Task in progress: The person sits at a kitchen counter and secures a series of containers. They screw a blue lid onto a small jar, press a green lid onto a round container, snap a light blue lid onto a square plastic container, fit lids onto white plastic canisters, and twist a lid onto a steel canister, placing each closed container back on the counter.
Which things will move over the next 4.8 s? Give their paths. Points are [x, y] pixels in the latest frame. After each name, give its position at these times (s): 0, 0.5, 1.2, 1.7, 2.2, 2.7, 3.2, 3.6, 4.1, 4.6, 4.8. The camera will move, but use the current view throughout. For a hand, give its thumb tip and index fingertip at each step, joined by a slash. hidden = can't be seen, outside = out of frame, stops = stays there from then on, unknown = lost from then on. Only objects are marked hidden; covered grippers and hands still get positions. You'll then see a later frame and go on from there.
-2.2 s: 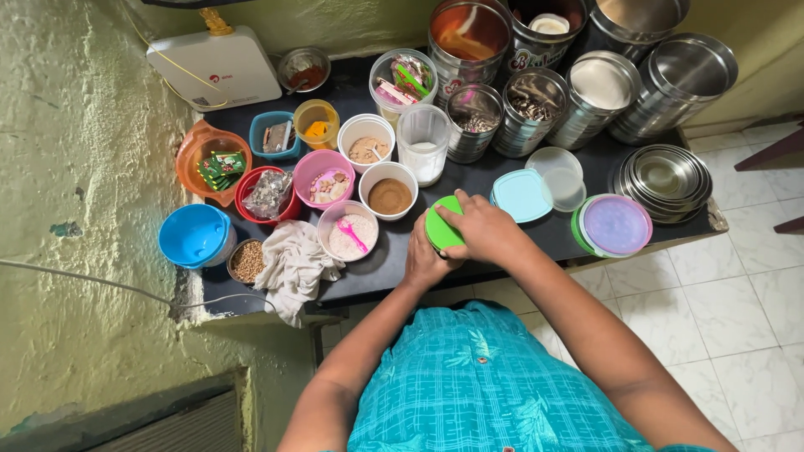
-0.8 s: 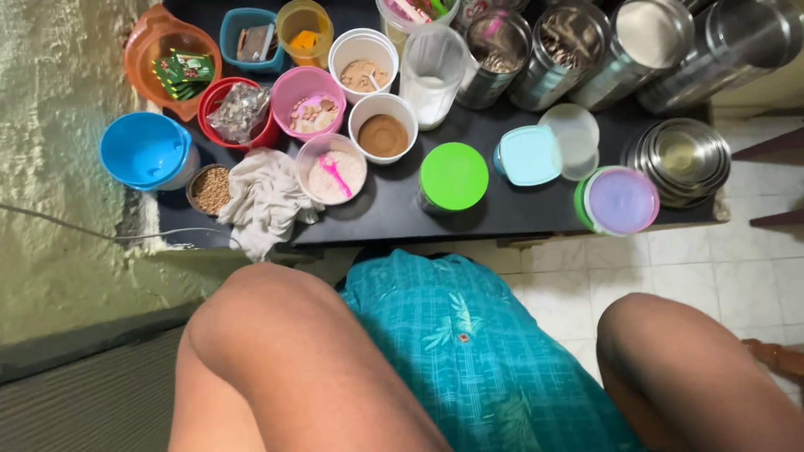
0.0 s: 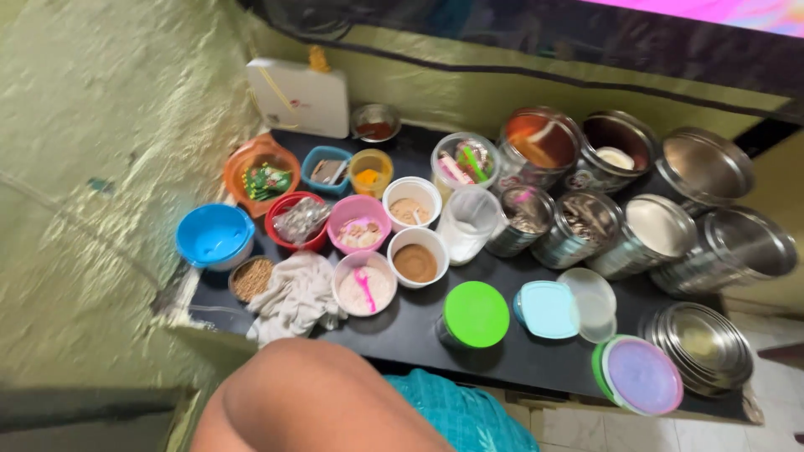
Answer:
jar with green lid: [474, 316] [474, 316] [474, 316] [458, 312] [461, 315] [462, 317] [481, 311] [493, 310] [525, 305] stops
tall clear canister of white powder: [469, 223] [469, 223] [469, 223] [469, 223] [469, 223] [469, 223] [469, 223] [469, 223] [469, 223] [585, 295] [617, 312]
frosted round canister lid: [587, 296] [587, 296] [587, 296] [587, 296] [587, 296] [587, 296] [587, 296] [587, 296] [750, 390] outside outside
left hand: [422, 119]/[410, 77] [456, 153]/[443, 92] outside/[613, 411] [446, 358]/[433, 286] [456, 340]/[440, 294] [460, 345]/[442, 294] [466, 345]/[442, 296] [477, 342]/[444, 295] [486, 345]/[463, 300] [454, 248]/[439, 232] [457, 255]/[444, 248]
right hand: [585, 158]/[583, 134] [583, 196]/[579, 174] [587, 341]/[587, 321] [455, 345]/[451, 294] [442, 344]/[446, 296] [441, 345]/[448, 298] [547, 353]/[559, 298] [550, 351]/[555, 296] [569, 351]/[592, 297] [589, 378]/[571, 315] [588, 385]/[557, 322]

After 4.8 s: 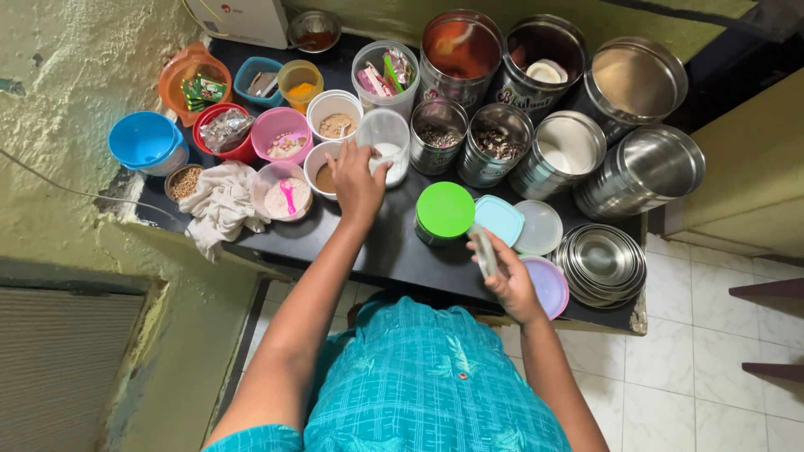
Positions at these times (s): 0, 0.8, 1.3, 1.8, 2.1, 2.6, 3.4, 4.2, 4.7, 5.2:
tall clear canister of white powder: [383, 144] [392, 238] [391, 245] [391, 247] [391, 242] [395, 248] [397, 247] [398, 244] [385, 195] [399, 176]
frosted round canister lid: [485, 255] [419, 246] [393, 240] [392, 241] [394, 237] [398, 242] [402, 240] [403, 237] [387, 188] [400, 167]
left hand: [389, 165]/[375, 158] [389, 266]/[377, 250] [408, 277]/[380, 215] [410, 278]/[379, 218] [408, 277]/[380, 218] [414, 274]/[388, 219] [413, 267]/[385, 221] [411, 266]/[384, 217] [407, 220]/[358, 177] [414, 202]/[367, 165]
right hand: [492, 284]/[481, 230] [411, 287]/[415, 224] [405, 280]/[373, 231] [401, 280]/[370, 228] [378, 273]/[395, 208] [394, 286]/[371, 241] [389, 273]/[374, 233] [387, 272]/[385, 227] [462, 256]/[465, 234] [456, 261]/[456, 243]

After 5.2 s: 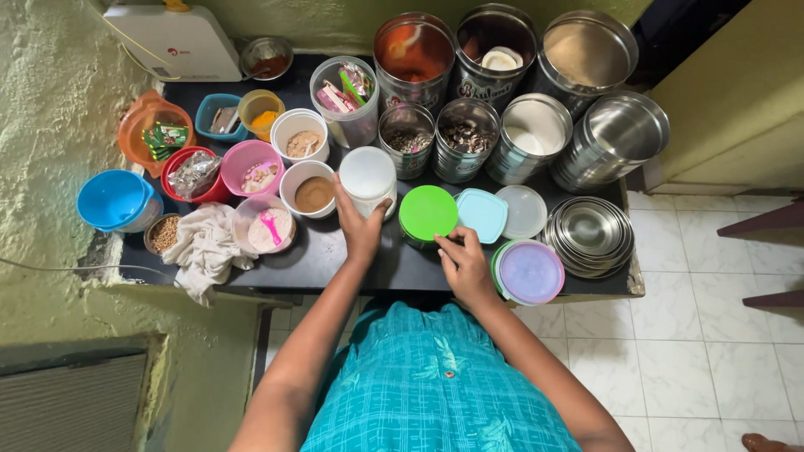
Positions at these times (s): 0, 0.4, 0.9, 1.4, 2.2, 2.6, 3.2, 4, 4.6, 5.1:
light blue square lid: [481, 215] [481, 215] [481, 215] [470, 211] [492, 181] [475, 183] [482, 205] [498, 237] [477, 237] [407, 245]
teal square plastic container: [221, 118] [221, 118] [221, 118] [221, 118] [221, 118] [221, 118] [221, 118] [244, 127] [203, 81] [291, 188]
left hand: [388, 203]/[335, 175] [421, 255]/[414, 225] [417, 260]/[426, 225] [385, 257]/[385, 229] [286, 248]/[282, 230] [246, 252]/[244, 220] [216, 110]/[194, 83] [221, 123]/[210, 116] [172, 77]/[167, 73] [253, 167]/[255, 159]
right hand: [440, 254]/[436, 236] [440, 257]/[446, 222] [472, 248]/[476, 226] [477, 237]/[481, 232] [508, 211]/[515, 205] [494, 206]/[500, 196] [495, 233]/[503, 218] [507, 264]/[517, 251] [492, 261]/[500, 246] [432, 253]/[433, 236]

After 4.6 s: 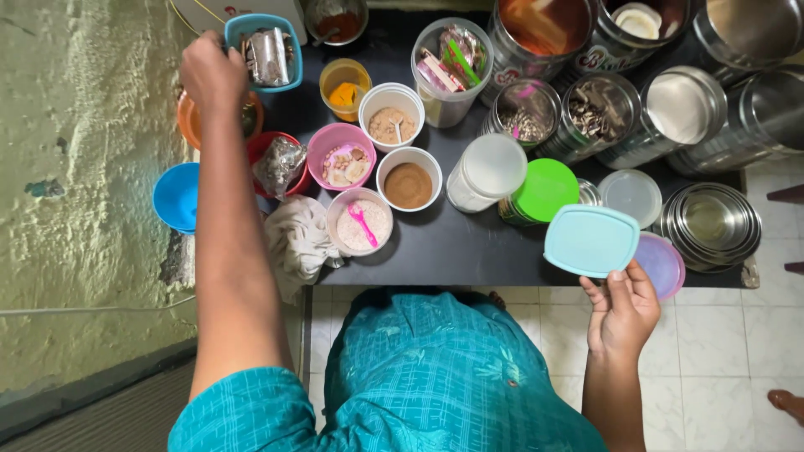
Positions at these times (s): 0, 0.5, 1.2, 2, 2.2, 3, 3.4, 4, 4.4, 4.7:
light blue square lid: [592, 241] [517, 252] [488, 259] [534, 265] [534, 270] [533, 264] [537, 256] [539, 262] [538, 259] [511, 233]
teal square plastic container: [264, 54] [391, 194] [464, 263] [526, 272] [528, 276] [532, 271] [537, 263] [539, 269] [538, 266] [513, 242]
left hand: [231, 51]/[224, 46] [354, 172]/[352, 161] [446, 263]/[439, 238] [515, 269]/[506, 242] [518, 273]/[508, 244] [530, 270]/[508, 233] [545, 278]/[503, 225] [545, 287]/[510, 228] [540, 281]/[506, 226] [508, 253]/[480, 220]
right hand: [617, 272]/[622, 255] [553, 265]/[550, 244] [505, 280]/[525, 240] [552, 259]/[550, 234] [560, 253]/[550, 234] [572, 232]/[543, 220] [578, 225]/[549, 214] [575, 224]/[543, 221] [574, 220]/[543, 219] [560, 232]/[535, 211]

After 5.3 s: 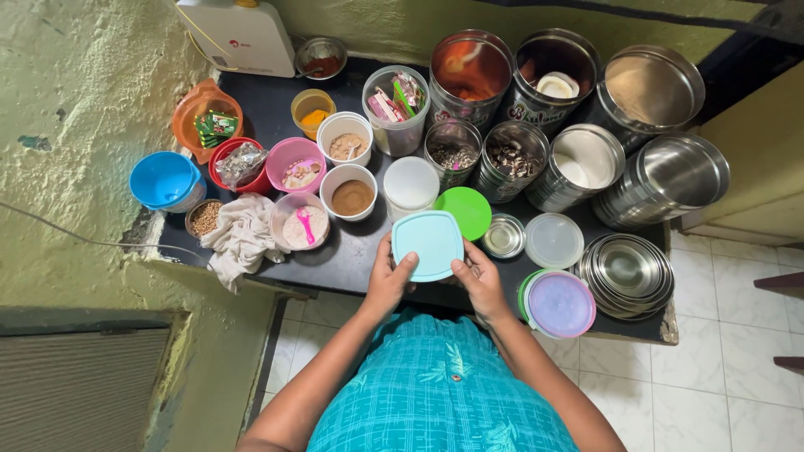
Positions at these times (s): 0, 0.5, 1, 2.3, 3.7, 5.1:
light blue square lid: [427, 246] [448, 260] [452, 254] [482, 212] [470, 198] [470, 198]
teal square plastic container: [427, 252] [447, 265] [450, 259] [479, 219] [465, 205] [465, 205]
white tub of brown powder: [348, 192] [348, 192] [348, 192] [348, 192] [356, 192] [358, 215]
clear round tub lid: [554, 241] [554, 241] [554, 241] [554, 241] [562, 236] [438, 291]
left hand: [413, 252]/[405, 231] [432, 258]/[429, 229] [441, 264]/[430, 229] [398, 277]/[411, 257] [377, 230]/[361, 209] [414, 290]/[409, 266]
right hand: [455, 260]/[452, 234] [485, 248]/[467, 235] [489, 244]/[471, 235] [504, 235]/[504, 220] [546, 259]/[549, 257] [475, 281]/[466, 285]

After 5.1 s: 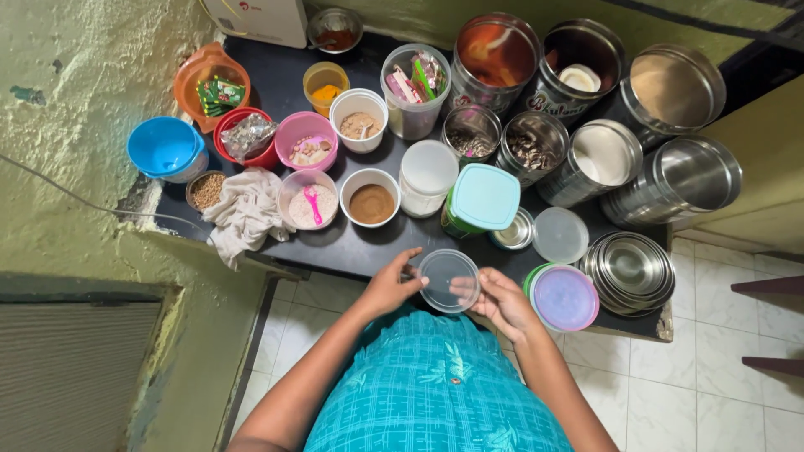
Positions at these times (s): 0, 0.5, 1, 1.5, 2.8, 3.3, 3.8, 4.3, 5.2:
white tub of brown powder: [371, 198] [371, 198] [380, 192] [394, 238] [402, 237] [401, 234] [403, 235] [393, 240] [389, 258]
clear round tub lid: [448, 280] [403, 251] [410, 238] [413, 239] [403, 230] [401, 229] [404, 232] [392, 237] [386, 255]
left hand: [422, 277]/[417, 252] [374, 234]/[374, 228] [351, 184]/[356, 163] [368, 227]/[371, 215] [382, 244]/[380, 224] [382, 243]/[380, 222] [378, 254]/[376, 229] [396, 258]/[374, 221] [400, 274]/[377, 226]
right hand: [485, 273]/[474, 275] [429, 264]/[434, 226] [434, 249]/[442, 218] [434, 252]/[445, 220] [380, 263]/[373, 222] [382, 261]/[372, 222] [382, 272]/[379, 218] [377, 268]/[377, 220] [370, 215]/[379, 220]

